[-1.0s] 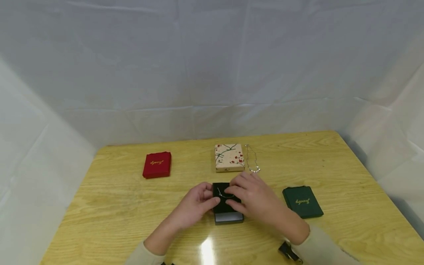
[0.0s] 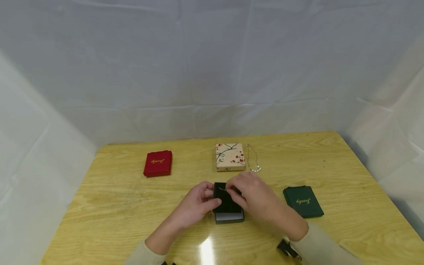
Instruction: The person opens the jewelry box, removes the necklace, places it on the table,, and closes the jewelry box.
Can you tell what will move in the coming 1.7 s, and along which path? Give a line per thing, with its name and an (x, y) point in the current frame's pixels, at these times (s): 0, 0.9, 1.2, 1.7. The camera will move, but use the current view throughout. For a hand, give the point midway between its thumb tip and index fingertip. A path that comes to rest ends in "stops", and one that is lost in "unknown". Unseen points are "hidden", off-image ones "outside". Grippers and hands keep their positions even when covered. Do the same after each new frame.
thin silver necklace: (223, 189) (224, 184) (222, 182) (220, 181)
right hand: (222, 189) (221, 180) (220, 178) (218, 175)

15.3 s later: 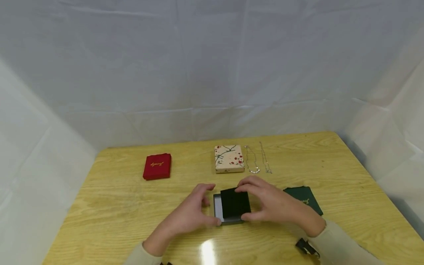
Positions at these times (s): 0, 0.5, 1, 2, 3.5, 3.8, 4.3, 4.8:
black velvet insert pad: (235, 202) (235, 205) (233, 206) (228, 207) stops
right hand: (232, 202) (232, 204) (230, 205) (226, 209) (227, 205) (239, 201) (271, 198) (290, 202)

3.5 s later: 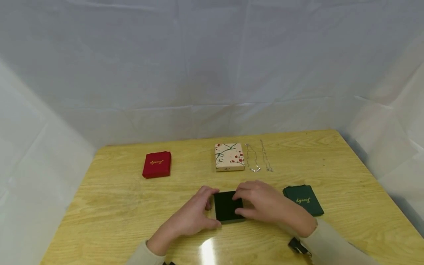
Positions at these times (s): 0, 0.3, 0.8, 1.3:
right hand: (228, 204) (239, 200) (272, 197) (290, 201)

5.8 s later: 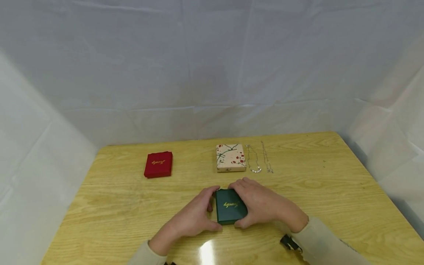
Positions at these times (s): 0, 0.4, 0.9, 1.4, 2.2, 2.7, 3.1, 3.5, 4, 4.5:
green jewelry box lid with gold lettering: (231, 205) (231, 205) (231, 206) (230, 206) (230, 207) (230, 206) (229, 204) (225, 199) (216, 190) (206, 177)
left hand: (216, 203) (217, 202) (217, 203) (216, 203) (217, 204) (217, 205) (215, 202) (211, 197) (202, 188) (192, 176)
right hand: (225, 204) (225, 204) (225, 204) (224, 204) (224, 205) (224, 205) (226, 202) (231, 198) (236, 198) (238, 199)

